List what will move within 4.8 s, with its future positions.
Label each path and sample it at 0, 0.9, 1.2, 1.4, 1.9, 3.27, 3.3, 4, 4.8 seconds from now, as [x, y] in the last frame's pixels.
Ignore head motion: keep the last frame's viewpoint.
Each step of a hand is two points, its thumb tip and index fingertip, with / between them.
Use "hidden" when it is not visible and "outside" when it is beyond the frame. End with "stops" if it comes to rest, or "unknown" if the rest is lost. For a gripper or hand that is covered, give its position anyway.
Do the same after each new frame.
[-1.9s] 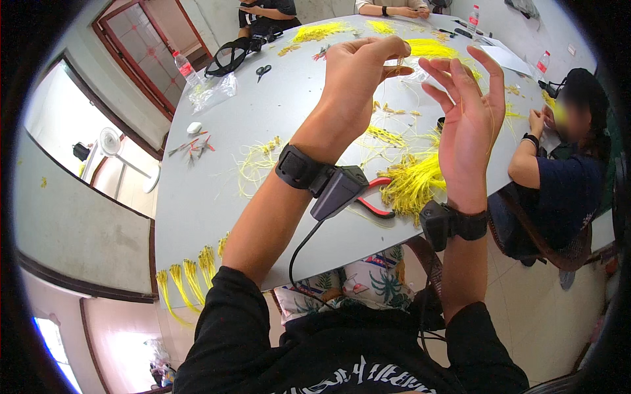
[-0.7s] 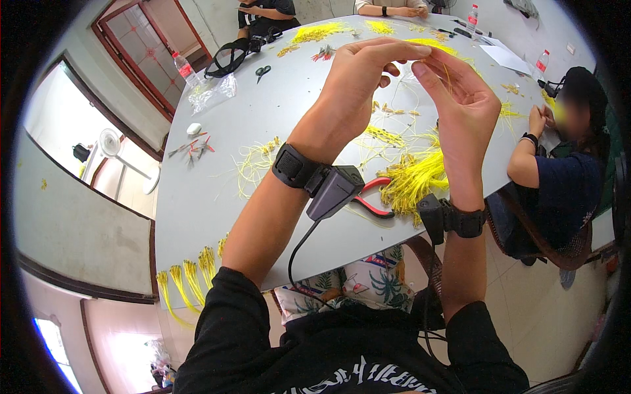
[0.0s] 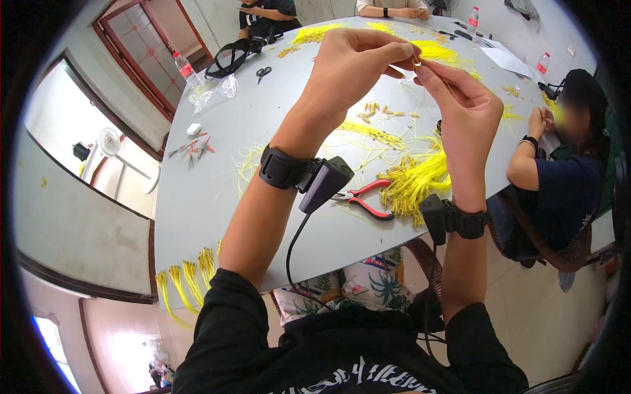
yellow cord with gold clasps: [416, 62] [413, 61] [407, 68] [390, 71] [408, 76] [448, 100] [448, 98] [440, 76] [422, 70]
left hand: [407, 45]/[415, 49] [387, 45]/[392, 62] [381, 33]/[392, 52] [379, 32]/[383, 46] [394, 36]/[407, 45] [443, 93]/[447, 97] [444, 91]/[448, 95] [437, 77]/[437, 72] [418, 64]/[420, 57]
right hand: [424, 71]/[424, 60] [426, 72]/[426, 63] [429, 68]/[423, 63] [437, 65]/[428, 62] [465, 60]/[449, 53] [488, 65]/[470, 46] [492, 65]/[476, 43] [450, 75]/[459, 43] [433, 75]/[440, 61]

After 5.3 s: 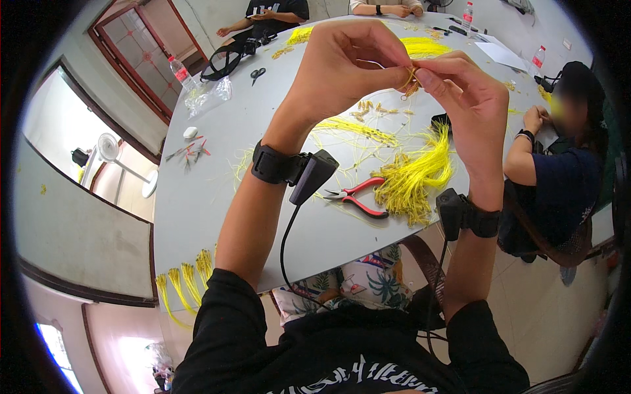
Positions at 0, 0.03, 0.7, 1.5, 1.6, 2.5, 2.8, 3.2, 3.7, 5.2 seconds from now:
yellow cord with gold clasps: [411, 76] [412, 76] [422, 83] [428, 86] [428, 83] [416, 77] [411, 76] [405, 74] [414, 68] [432, 74]
left hand: [404, 70]/[406, 60] [405, 72]/[406, 60] [418, 82]/[413, 75] [412, 85]/[402, 79] [412, 84]/[401, 77] [406, 77]/[414, 59] [408, 62]/[415, 63] [384, 44]/[396, 47] [387, 39]/[403, 36] [424, 64]/[425, 50]
right hand: [422, 75]/[416, 60] [422, 75]/[417, 60] [436, 66]/[429, 60] [446, 66]/[434, 68] [475, 63]/[458, 65] [429, 71]/[426, 69] [419, 71]/[416, 69] [418, 70]/[417, 70] [437, 61]/[430, 56] [436, 61]/[431, 53]

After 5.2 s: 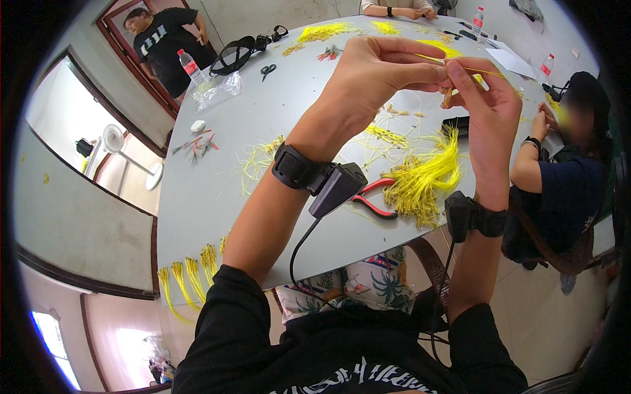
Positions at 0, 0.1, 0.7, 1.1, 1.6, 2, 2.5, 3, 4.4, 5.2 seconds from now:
yellow cord with gold clasps: [448, 79] [447, 78] [427, 73] [422, 75] [418, 75] [412, 90] [411, 93] [392, 78] [459, 98] [464, 117]
left hand: [441, 69]/[442, 55] [439, 69]/[439, 55] [419, 52]/[420, 38] [397, 43]/[422, 40] [396, 25]/outside [417, 36]/[425, 9] [422, 44]/[426, 20] [410, 42]/[415, 20] [449, 100]/[462, 61] [449, 122]/[471, 106]
right hand: [452, 67]/[448, 59] [451, 67]/[448, 59] [433, 75]/[438, 50] [428, 76]/[431, 51] [422, 85]/[431, 41] [419, 93]/[414, 79] [414, 101]/[411, 89] [389, 337]/[390, 319] [518, 76]/[479, 87] [568, 99]/[536, 100]

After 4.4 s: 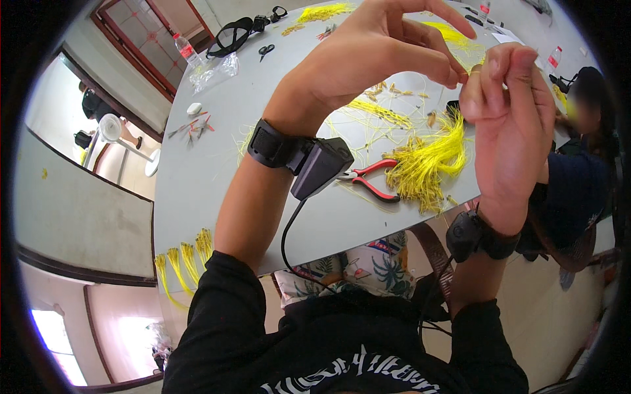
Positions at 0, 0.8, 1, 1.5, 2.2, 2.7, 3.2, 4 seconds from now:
yellow cord with gold clasps: [468, 72] [474, 92] [486, 72] [453, 50] [454, 89] [463, 104] [468, 85] hidden
left hand: [458, 73]/[471, 35] [458, 97]/[482, 82] [460, 78]/[467, 43] [443, 62]/[442, 24] [431, 86]/[456, 51] [441, 103]/[473, 52] [452, 95]/[478, 55] [495, 66]/[479, 42]
right hand: [533, 53]/[491, 61] [583, 85]/[550, 81] [572, 75]/[548, 61] [463, 57]/[454, 36] [466, 76]/[448, 68] [477, 97]/[465, 46] [482, 54]/[466, 13] [492, 54]/[487, 39]

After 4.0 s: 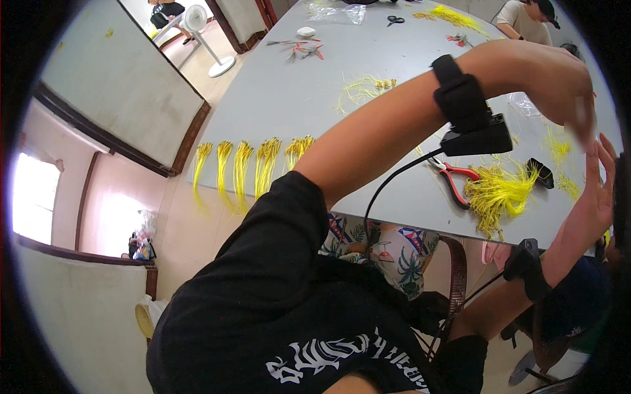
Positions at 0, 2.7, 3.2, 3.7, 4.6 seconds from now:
left hand: [588, 157]/[584, 134] outside [482, 14]/[488, 3] unknown
right hand: [589, 148]/[591, 136] [439, 156]/[430, 153] [342, 189]/[335, 185] [351, 204]/[345, 204] [503, 173]/[502, 181]

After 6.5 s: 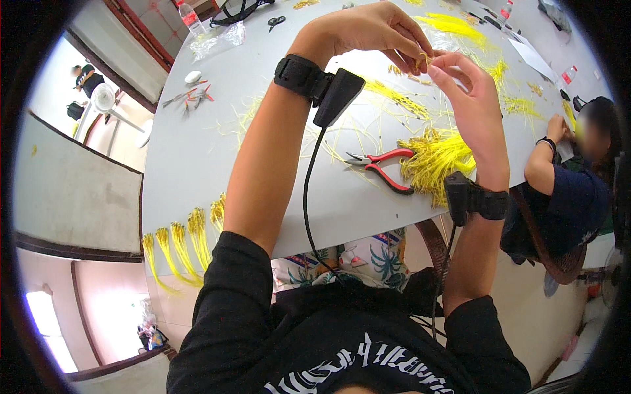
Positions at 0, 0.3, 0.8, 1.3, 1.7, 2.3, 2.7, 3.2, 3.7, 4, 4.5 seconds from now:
small gold clasp: [422, 62] [411, 64] [403, 55] [425, 41] [433, 39] [434, 39] [441, 49] [443, 52] [450, 51] stops
small gold clasp: [418, 65] [422, 64] [392, 101] [365, 133] stops
thin yellow cord: hidden hidden [401, 100] [439, 62] [448, 56] [450, 57] [446, 55] [447, 55] [452, 53] [456, 41] [467, 43]
left hand: [424, 51]/[426, 52] [427, 59]/[431, 56] [409, 50]/[415, 41] [425, 42]/[439, 29] [430, 41]/[439, 33] [432, 41]/[439, 32] [440, 51]/[453, 19] [451, 63]/[460, 20] [452, 58]/[464, 19] [452, 55]/[457, 33] [464, 39]/[469, 34]
right hand: [432, 66]/[431, 64] [429, 71]/[427, 69] [408, 97]/[410, 97] [449, 55]/[446, 51] [456, 53]/[455, 45] [457, 55]/[457, 48] [451, 57]/[452, 47] [451, 57]/[449, 44] [457, 58]/[450, 46] [464, 52]/[457, 43] [474, 48]/[468, 41]

